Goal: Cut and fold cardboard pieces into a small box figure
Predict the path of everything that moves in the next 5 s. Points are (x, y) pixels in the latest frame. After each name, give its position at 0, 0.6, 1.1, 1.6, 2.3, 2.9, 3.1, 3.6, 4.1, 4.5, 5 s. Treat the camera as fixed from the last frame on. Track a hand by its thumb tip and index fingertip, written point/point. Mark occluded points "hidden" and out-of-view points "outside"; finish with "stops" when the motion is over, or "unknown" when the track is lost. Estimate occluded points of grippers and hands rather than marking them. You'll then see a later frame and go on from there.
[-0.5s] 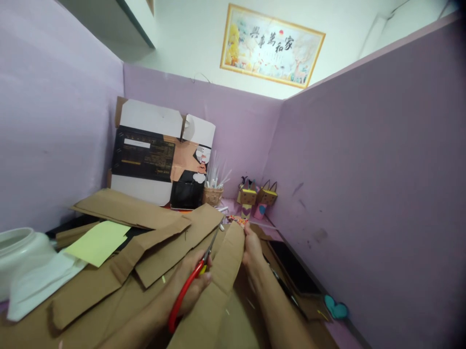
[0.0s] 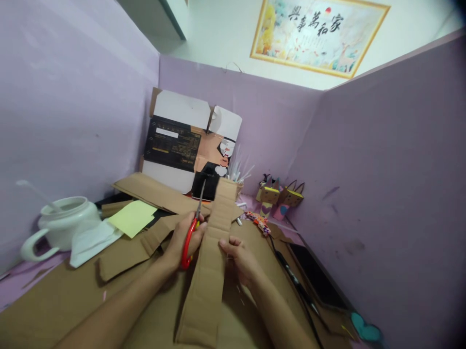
red and yellow scissors: (195, 223) (199, 235) (196, 226) (191, 224) (153, 206) (183, 219) (171, 213) (163, 203) (203, 270) stops
cardboard strip with black marks: (212, 257) (230, 238) (220, 207) (218, 193) (194, 234) (227, 254) (237, 255) (236, 259) (239, 253) (242, 248) (244, 245)
wide flat cardboard piece: (175, 238) (175, 238) (175, 238) (175, 238) (175, 238) (175, 238) (175, 238) (175, 238) (175, 238) (175, 238) (199, 220)
bent plain cardboard strip: (142, 246) (142, 246) (142, 246) (142, 246) (142, 246) (142, 246) (133, 237) (131, 216) (151, 233) stops
left hand: (206, 224)/(203, 223) (216, 235)/(210, 234) (209, 233)/(204, 226) (204, 227)/(199, 221) (174, 200)/(162, 195) (197, 217)/(195, 216) (180, 217)/(173, 215) (166, 205)/(162, 198) (201, 271)/(204, 262) (217, 238)/(205, 216) (220, 235)/(221, 235)
right hand: (218, 241)/(218, 243) (238, 228)/(238, 228) (219, 243)/(220, 249) (210, 246)/(208, 256) (243, 269)/(238, 264) (226, 238)/(220, 239) (242, 225)/(234, 227) (239, 228)/(234, 231) unknown

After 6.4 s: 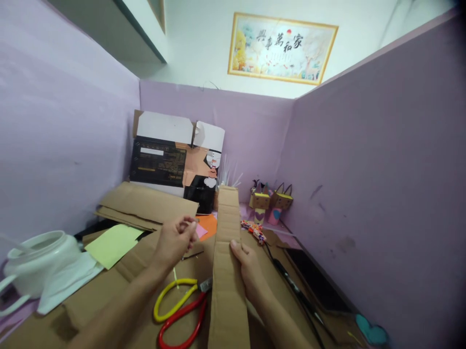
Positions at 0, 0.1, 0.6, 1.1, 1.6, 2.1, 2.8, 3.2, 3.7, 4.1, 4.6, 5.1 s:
cardboard strip with black marks: (227, 262) (225, 263) (206, 267) (211, 270) (227, 234) (225, 232) (217, 241) (195, 257) (192, 273) (212, 273) (214, 275) (217, 274)
left hand: (195, 223)/(195, 225) (207, 232)/(206, 237) (203, 238)/(202, 240) (211, 250)/(214, 240) (215, 269)/(220, 268) (218, 258)/(222, 259) (205, 248)/(214, 240) (195, 235)/(193, 232) unknown
right hand: (230, 240)/(222, 247) (228, 243)/(219, 250) (221, 254)/(221, 241) (215, 266)/(210, 257) (224, 259)/(226, 238) (223, 257)/(228, 237) (221, 261)/(220, 262) (212, 287)/(208, 273) (210, 283)/(198, 289) (216, 261)/(216, 259) (216, 267)/(212, 259) (220, 266)/(220, 263)

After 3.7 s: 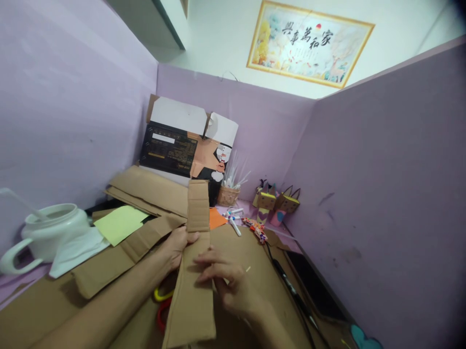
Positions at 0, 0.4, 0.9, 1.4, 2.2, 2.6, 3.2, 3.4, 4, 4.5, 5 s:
cardboard strip with black marks: (196, 260) (214, 263) (215, 265) (219, 265) (221, 228) (226, 222) (234, 240) (231, 245) (218, 258) (220, 259) (206, 230)
right hand: (212, 272)/(201, 275) (219, 252)/(219, 250) (218, 258)/(214, 250) (222, 257)/(223, 254) (221, 252)/(220, 252) (224, 247)/(221, 242) (247, 233)/(236, 242) (238, 238)/(231, 245) (223, 255)/(219, 265) (223, 255)/(219, 264) (227, 252)/(240, 226)

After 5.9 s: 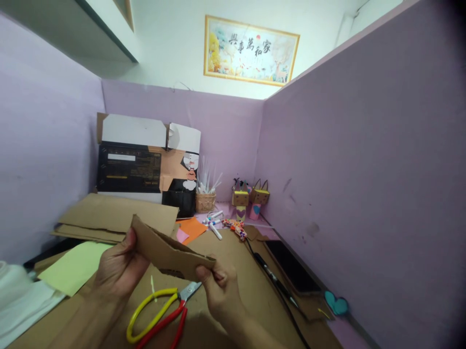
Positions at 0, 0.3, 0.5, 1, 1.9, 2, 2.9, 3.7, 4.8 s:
cardboard strip with black marks: (172, 254) (177, 263) (185, 269) (164, 266) (161, 257) (146, 244) (181, 259) (188, 261) (185, 269)
left hand: (135, 236)/(137, 220) (158, 234)/(159, 233) (176, 247)/(177, 241) (150, 233)/(148, 230) (131, 228)/(126, 226) (110, 226)/(109, 227) (166, 240)/(170, 237) (175, 242)/(180, 244) (178, 250)/(181, 249)
right hand: (197, 267)/(187, 270) (193, 269)/(200, 236) (185, 282)/(190, 299) (174, 298)/(176, 309) (179, 288)/(187, 294) (184, 277)/(188, 277) (205, 249)/(205, 258) (201, 253)/(198, 254) (200, 254)/(193, 253)

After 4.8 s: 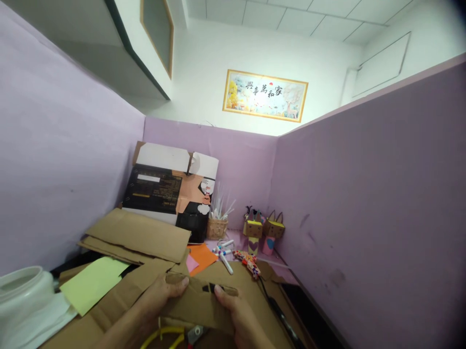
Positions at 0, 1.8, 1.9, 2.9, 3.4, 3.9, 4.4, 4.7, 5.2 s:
cardboard strip with black marks: (199, 302) (198, 300) (201, 302) (202, 292) (201, 292) (203, 305) (207, 331) (210, 302) (191, 328)
left hand: (194, 278)/(196, 278) (186, 274)/(187, 287) (188, 273)/(190, 285) (184, 274)/(189, 297) (188, 284)/(186, 300) (191, 295)/(186, 304) (194, 295)/(186, 314) (196, 288)/(196, 304) (192, 287)/(189, 305)
right hand: (215, 287)/(206, 285) (226, 281)/(218, 292) (227, 279)/(218, 290) (226, 278)/(221, 291) (226, 279)/(218, 287) (230, 277)/(231, 269) (197, 300)/(201, 321) (219, 270)/(209, 280) (199, 294)/(191, 308)

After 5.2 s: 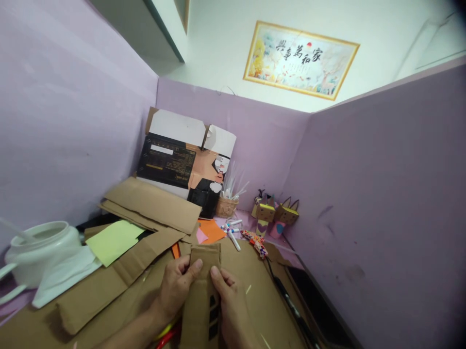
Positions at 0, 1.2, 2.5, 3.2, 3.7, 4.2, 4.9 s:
cardboard strip with black marks: (202, 296) (188, 291) (219, 286) (227, 280) (236, 275) (232, 274) (232, 285)
bent plain cardboard strip: (122, 272) (122, 272) (122, 272) (122, 272) (165, 254) (160, 218) (171, 205)
left hand: (205, 261)/(200, 275) (182, 241)/(178, 254) unknown
right hand: (211, 268)/(203, 278) (186, 289)/(183, 299) (223, 258)/(225, 247) (235, 250)/(237, 244) (249, 247)/(249, 239) (246, 247)/(244, 243) (242, 253)/(240, 247)

